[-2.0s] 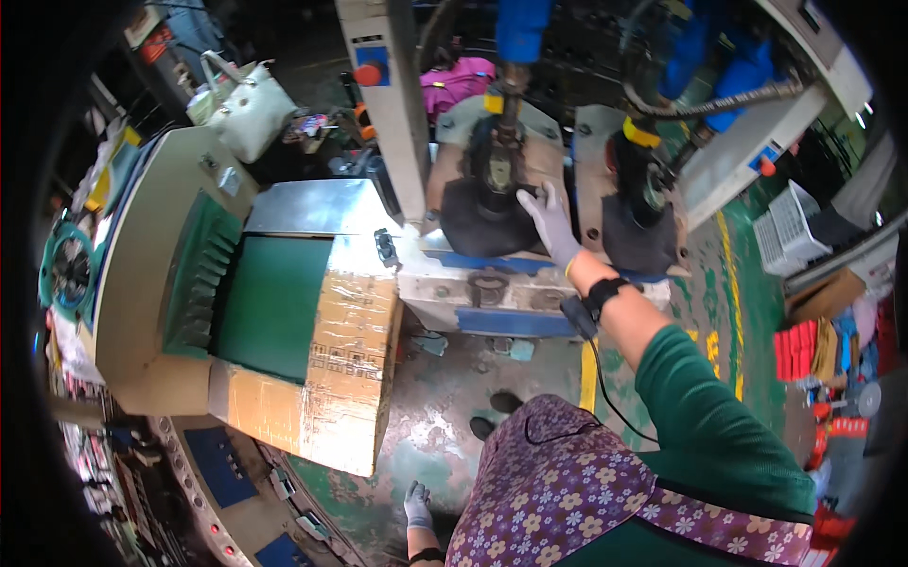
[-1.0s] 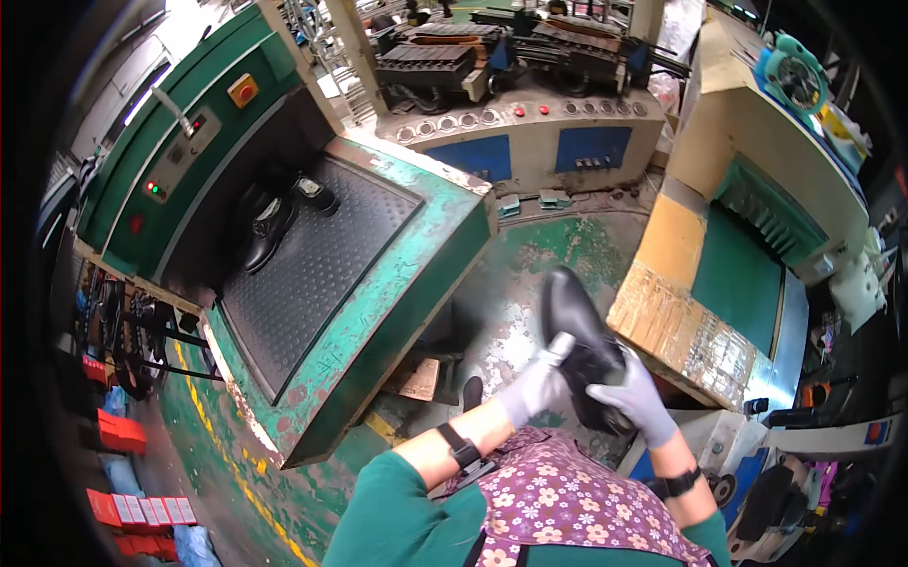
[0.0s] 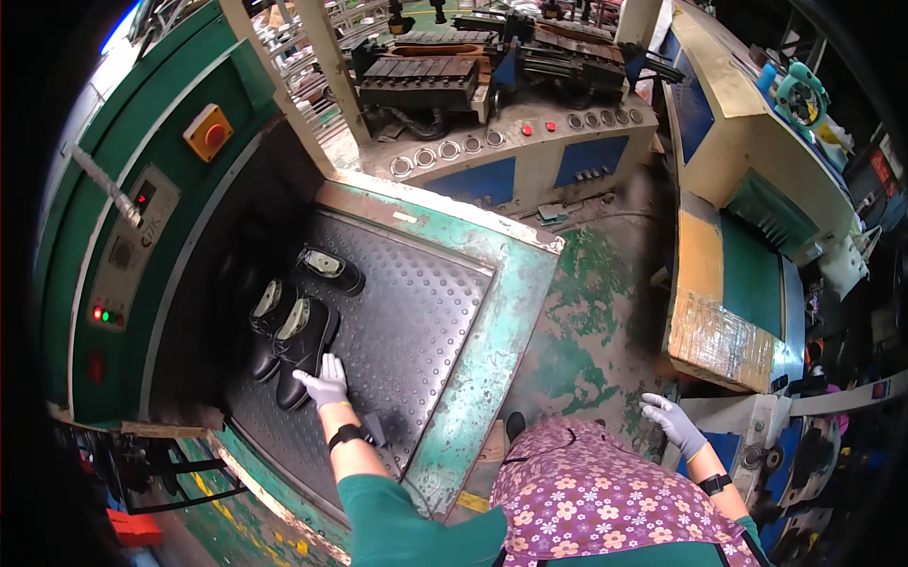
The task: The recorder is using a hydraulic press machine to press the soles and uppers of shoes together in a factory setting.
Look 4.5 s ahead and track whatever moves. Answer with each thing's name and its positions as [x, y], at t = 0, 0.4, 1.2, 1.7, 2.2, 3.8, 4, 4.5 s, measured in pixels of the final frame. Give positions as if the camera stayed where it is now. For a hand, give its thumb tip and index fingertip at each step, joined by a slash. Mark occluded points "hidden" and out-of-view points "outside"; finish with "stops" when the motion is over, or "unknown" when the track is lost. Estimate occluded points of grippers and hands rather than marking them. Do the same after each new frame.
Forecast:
black leather shoe: hidden hidden hidden hidden hidden [819, 442] [826, 469] [832, 469]
left hand: [290, 372]/[319, 359] [337, 344]/[358, 335] [725, 306]/[717, 315] [757, 240]/[758, 238] [725, 173]/[721, 169] [796, 405]/[808, 400] [807, 458]/[806, 453] [813, 462]/[818, 459]
right hand: [647, 410]/[644, 398] [656, 412]/[646, 414] [717, 392]/[718, 393] [728, 349]/[739, 361] [725, 353]/[736, 363] [793, 445]/[789, 427] [807, 474]/[801, 461] [800, 453]/[812, 473]

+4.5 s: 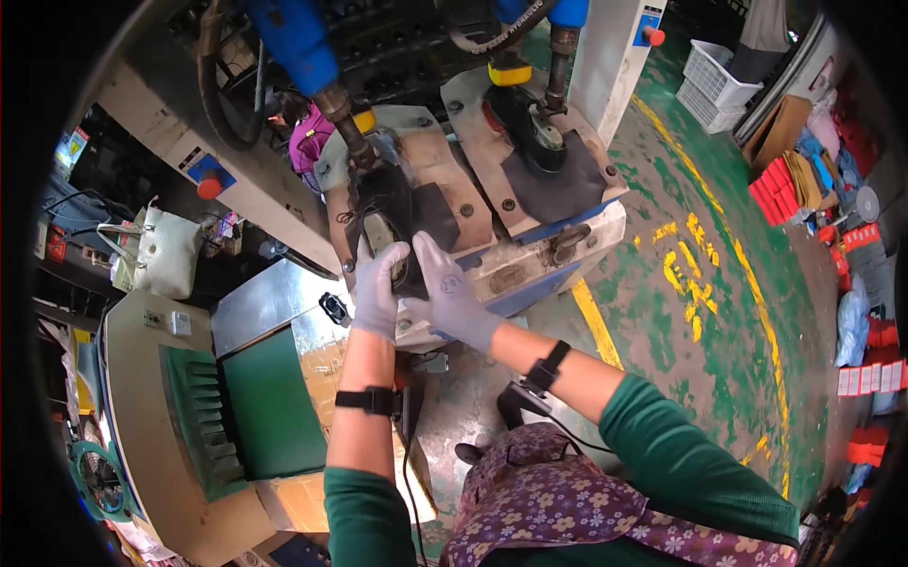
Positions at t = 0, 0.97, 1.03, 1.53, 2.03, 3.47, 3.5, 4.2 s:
black leather shoe: [528, 128] [528, 128] [528, 128] [528, 128] [528, 128] [547, 164] [545, 169] outside
black leather shoe: [387, 227] [377, 186] [376, 183] [366, 189] stops
left hand: [397, 258]/[382, 232] [404, 218]/[368, 206] [404, 217]/[368, 204] [373, 428]/[342, 425] [410, 488]/[382, 486] [489, 472]/[478, 470] [488, 470]/[477, 468] outside/[480, 558]
right hand: [404, 310]/[412, 242] [398, 239]/[406, 191] [397, 238]/[406, 189] [508, 387]/[508, 374] [605, 433]/[609, 430] [539, 126]/[534, 133] [540, 131]/[534, 138] outside

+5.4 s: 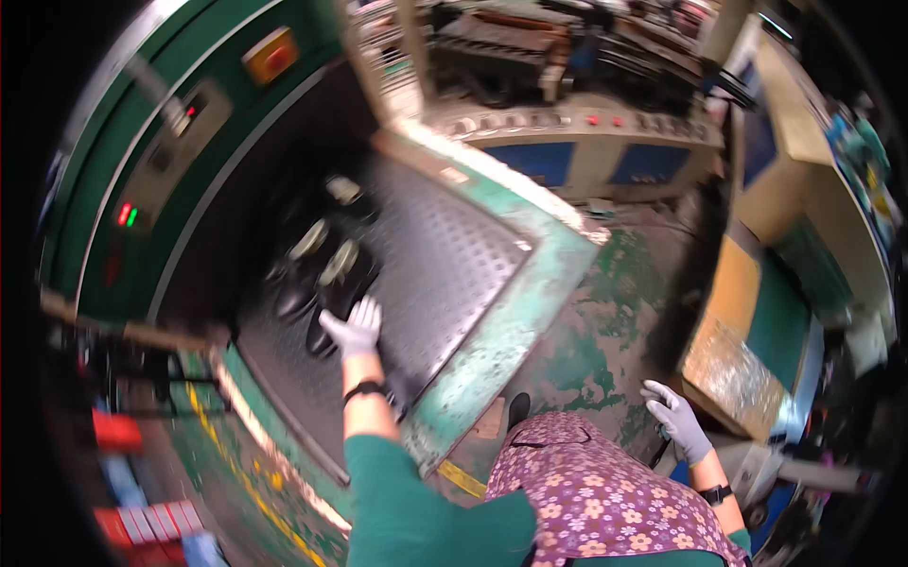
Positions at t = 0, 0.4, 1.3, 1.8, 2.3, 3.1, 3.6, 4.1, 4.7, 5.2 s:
black leather shoe: [807, 522] [807, 522] [792, 514] [777, 466] [585, 351] [359, 331] [386, 291] hidden hidden hidden
left hand: [327, 309]/[362, 298] [398, 287]/[415, 283] [715, 407]/[710, 405] [710, 404]/[704, 401] [547, 359]/[569, 343] [345, 353]/[351, 334] [370, 341]/[393, 339] [617, 274]/[624, 288] [776, 342]/[770, 343] [785, 238]/[791, 231]
right hand: [649, 406]/[649, 385] [687, 429]/[682, 421] [795, 520]/[793, 517] [771, 487]/[771, 475] [625, 404]/[636, 335] [617, 373]/[605, 355] [673, 388]/[671, 373] [708, 435]/[710, 427] [740, 394]/[745, 405] [738, 387]/[747, 401]

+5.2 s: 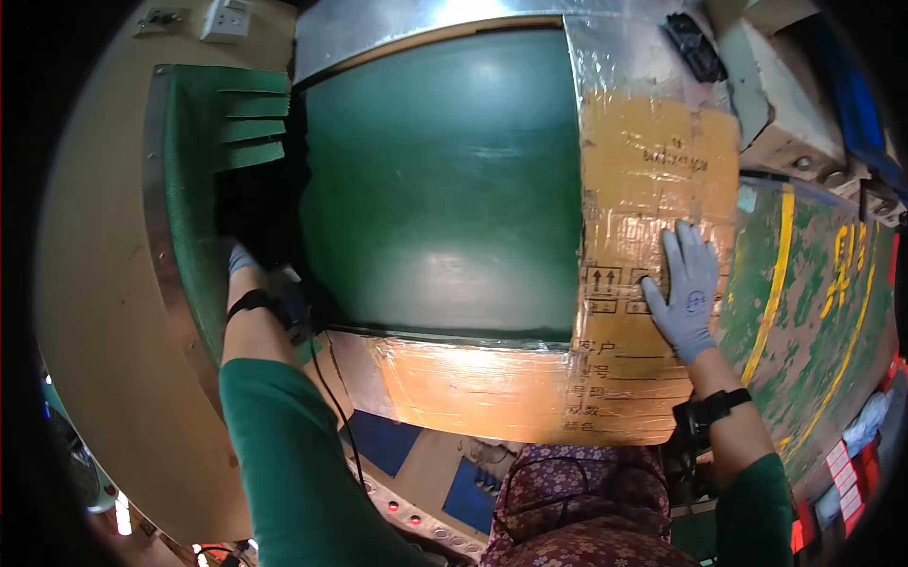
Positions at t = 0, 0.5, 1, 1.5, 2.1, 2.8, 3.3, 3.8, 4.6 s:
black leather shoe: hidden hidden hidden [329, 247] [797, 552] hidden hidden hidden hidden
left hand: [251, 234]/[231, 227] [231, 241]/[223, 236] [256, 271]/[251, 269] [335, 265]/[333, 255] [684, 530]/[715, 481] unknown
right hand: [652, 281]/[671, 233] [663, 286]/[680, 239] [659, 291]/[676, 242] [652, 282]/[671, 236] [824, 476]/[787, 484] unknown

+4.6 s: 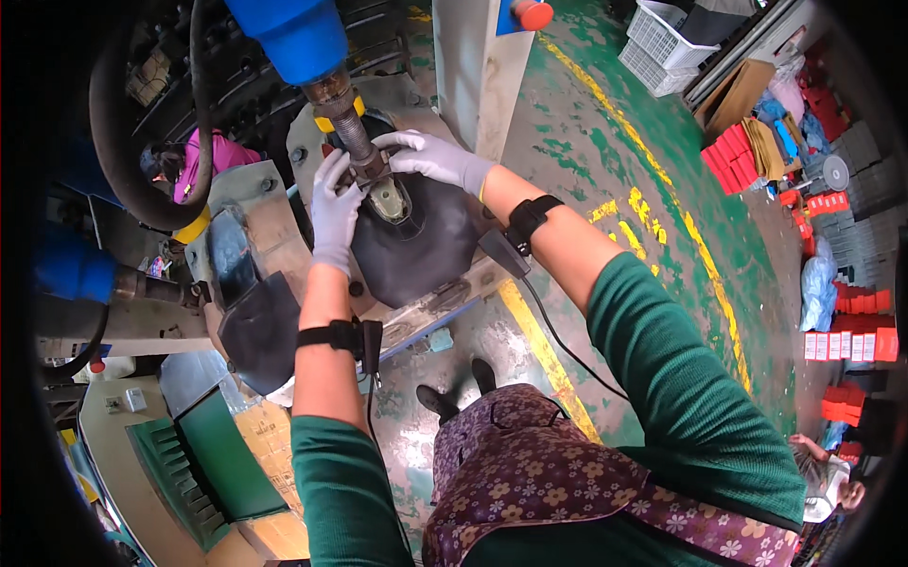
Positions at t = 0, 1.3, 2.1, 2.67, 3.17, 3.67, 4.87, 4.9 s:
black leather shoe: [380, 181] [378, 188] [373, 185] [341, 215] stops
left hand: [356, 180]/[346, 155] [423, 230]/[361, 210] [408, 244]/[349, 218] [433, 524]/[428, 515] [456, 533]/[460, 534] [377, 517]/[372, 509] [195, 478]/[192, 476] [193, 476]/[190, 474]
right hand: [388, 173]/[375, 143] [405, 217]/[408, 173] [409, 228]/[415, 193] [565, 407]/[558, 406] [482, 392]/[482, 393] [412, 416]/[421, 419] [294, 475]/[284, 461] [292, 477]/[282, 465]

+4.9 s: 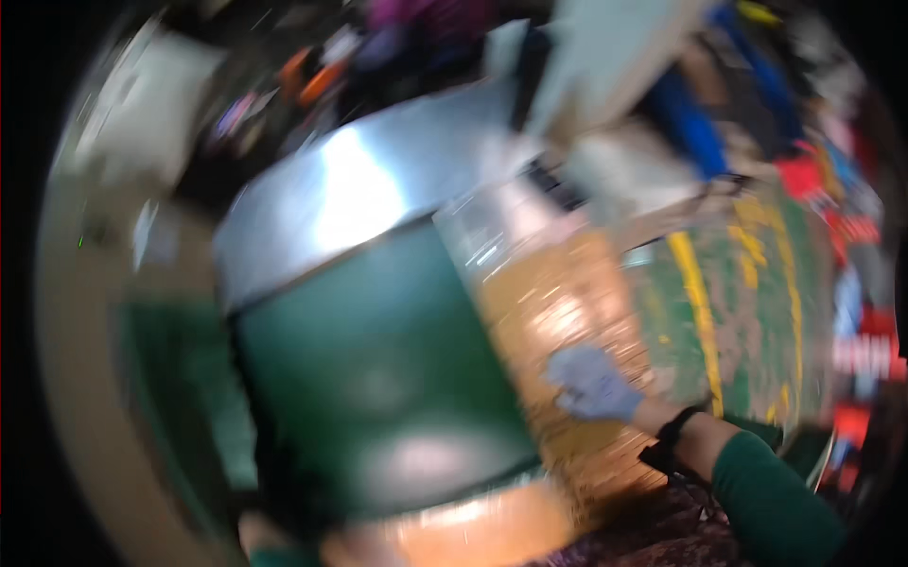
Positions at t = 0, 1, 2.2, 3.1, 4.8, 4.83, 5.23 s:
black leather shoe: hidden [534, 443] [806, 142] [749, 80] [734, 58] [733, 57] [730, 51]
left hand: [236, 416]/[228, 411] [532, 486]/[487, 441] [829, 171]/[780, 129] [753, 63]/[727, 30] [728, 41]/[697, 25] [727, 38]/[695, 22] [731, 31]/[689, 12]
right hand: [571, 392]/[557, 369] [583, 382]/[562, 374] [815, 247]/[816, 172] [757, 131]/[753, 82] [753, 119]/[751, 71] [752, 116]/[747, 69] [749, 110]/[739, 62]

